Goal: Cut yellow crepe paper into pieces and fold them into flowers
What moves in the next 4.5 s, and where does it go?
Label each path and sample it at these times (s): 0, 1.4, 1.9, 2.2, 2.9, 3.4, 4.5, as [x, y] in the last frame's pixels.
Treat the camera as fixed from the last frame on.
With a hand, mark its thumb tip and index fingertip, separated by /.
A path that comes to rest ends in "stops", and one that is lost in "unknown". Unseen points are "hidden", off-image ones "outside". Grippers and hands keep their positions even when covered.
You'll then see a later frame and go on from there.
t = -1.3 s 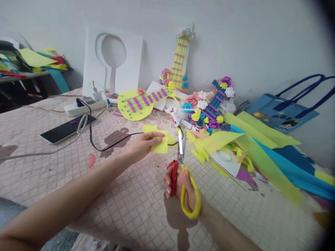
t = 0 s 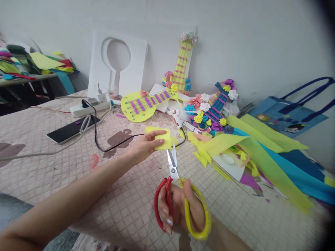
yellow crepe paper square: [163, 139] [164, 143] [164, 143] [165, 142] [165, 142] [166, 143] [168, 148]
left hand: [165, 142]/[166, 133] [168, 148]/[169, 134] [167, 147]/[168, 132] [166, 146]/[167, 131] [167, 146]/[166, 144] [169, 150]/[168, 147] [171, 155]/[169, 153]
right hand: [187, 177]/[166, 197] [190, 177]/[170, 198] [190, 178]/[172, 200] [190, 181]/[172, 202] [192, 179]/[170, 199] [193, 179]/[171, 198] [194, 178]/[173, 197]

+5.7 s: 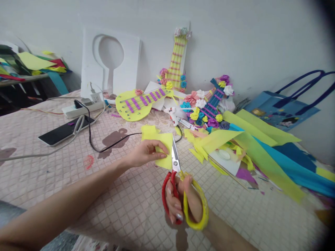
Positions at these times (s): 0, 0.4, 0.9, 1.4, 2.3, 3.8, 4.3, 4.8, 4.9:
red and yellow scissors: [179, 180] [180, 178] [181, 177] [189, 169] [194, 155] [185, 158] [178, 163] [179, 159] [178, 160]
yellow crepe paper square: [164, 151] [166, 154] [166, 154] [157, 139] [150, 134] [151, 133] [150, 134] stops
left hand: [167, 158]/[167, 155] [168, 162]/[168, 159] [168, 161]/[167, 159] [160, 142]/[161, 140] [142, 125]/[143, 126] [148, 137]/[146, 137] [147, 137]/[143, 137] [145, 130]/[145, 131] [146, 128]/[145, 129]
right hand: [191, 174]/[171, 191] [192, 172]/[172, 188] [194, 168]/[175, 188] [202, 163]/[183, 180] [188, 158]/[191, 165] [188, 165]/[190, 159] [183, 170]/[184, 163] [182, 167]/[184, 159] [181, 167]/[182, 159]

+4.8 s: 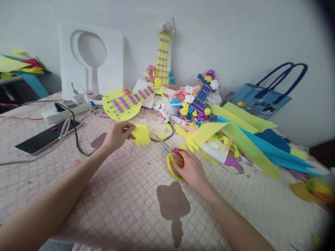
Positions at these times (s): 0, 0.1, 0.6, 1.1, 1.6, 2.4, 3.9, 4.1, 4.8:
red and yellow scissors: [172, 154] [171, 155] [170, 152] [167, 144] stops
yellow crepe paper square: [141, 135] [142, 135] [144, 137] [158, 138] [160, 168] [159, 170] [143, 132] [142, 134] hidden
stack of yellow crepe paper pieces: [141, 136] [141, 136] [141, 136] [141, 136] [141, 136] [141, 136] [141, 136] [141, 136] [138, 124]
left hand: [135, 129]/[135, 130] [135, 127]/[135, 128] [143, 134]/[146, 132] [149, 145]/[156, 142] [151, 174]/[160, 164] [153, 176]/[160, 165] [138, 127]/[136, 127] [138, 129]/[139, 123] [131, 119]/[129, 114]
right hand: [175, 162]/[176, 154] [173, 162]/[175, 154] [174, 160]/[175, 152] [170, 148]/[171, 140] [168, 176]/[164, 174] [169, 177]/[166, 179] [164, 169]/[166, 170] stops

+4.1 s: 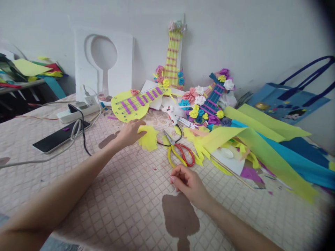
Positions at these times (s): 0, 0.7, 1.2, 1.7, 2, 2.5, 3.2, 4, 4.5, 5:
stack of yellow crepe paper pieces: [148, 138] [144, 127] [149, 133] [149, 135] [151, 133] [153, 138] [156, 145] stops
yellow crepe paper square: hidden hidden hidden hidden hidden hidden hidden [164, 174] [168, 180] [168, 180]
left hand: [145, 131]/[146, 126] [138, 121]/[137, 115] [146, 138]/[153, 136] [146, 131]/[147, 132] [149, 144]/[153, 139] unknown
right hand: [172, 178]/[173, 180] [172, 178]/[173, 179] [172, 179]/[173, 180] [172, 180]/[173, 180] [172, 179]/[173, 179] [172, 179]/[173, 179] [172, 178]/[174, 178] [175, 186]/[172, 186] [177, 192]/[173, 193] [174, 195]/[172, 197]

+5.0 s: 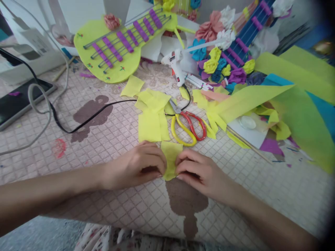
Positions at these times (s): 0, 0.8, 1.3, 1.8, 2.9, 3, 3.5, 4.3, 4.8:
left hand: [163, 172]/[164, 178] [160, 169]/[162, 174] [164, 168]/[166, 172] [165, 168]/[168, 166] [165, 167]/[166, 167] [165, 167]/[166, 169] [166, 170]/[167, 170] [162, 165]/[166, 169] [167, 170]/[167, 163]
right hand: [179, 176]/[177, 178] [181, 174]/[180, 176] [179, 172]/[180, 176] [178, 170]/[177, 174] [178, 170]/[178, 174] [178, 170]/[178, 174] [176, 171]/[175, 174] [174, 174]/[174, 172] [176, 171]/[179, 169]

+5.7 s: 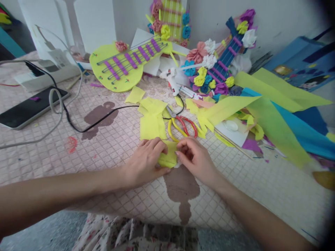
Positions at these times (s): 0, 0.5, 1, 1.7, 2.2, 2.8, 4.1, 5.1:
yellow crepe paper square: [169, 154] [170, 157] [170, 159] [171, 157] [171, 157] [176, 160] [170, 160] [174, 151]
left hand: [165, 167]/[164, 157] [170, 159]/[168, 148] [172, 176]/[173, 153] [172, 164]/[168, 148] [168, 169]/[173, 147] [167, 161]/[176, 154] [170, 149]/[163, 153] [169, 171]/[171, 156]
right hand: [179, 153]/[178, 150] [179, 152]/[176, 146] [179, 155]/[179, 150] [179, 154]/[178, 148] [178, 156]/[177, 147] [179, 162]/[172, 145] [178, 156]/[179, 148] [177, 164]/[177, 165]

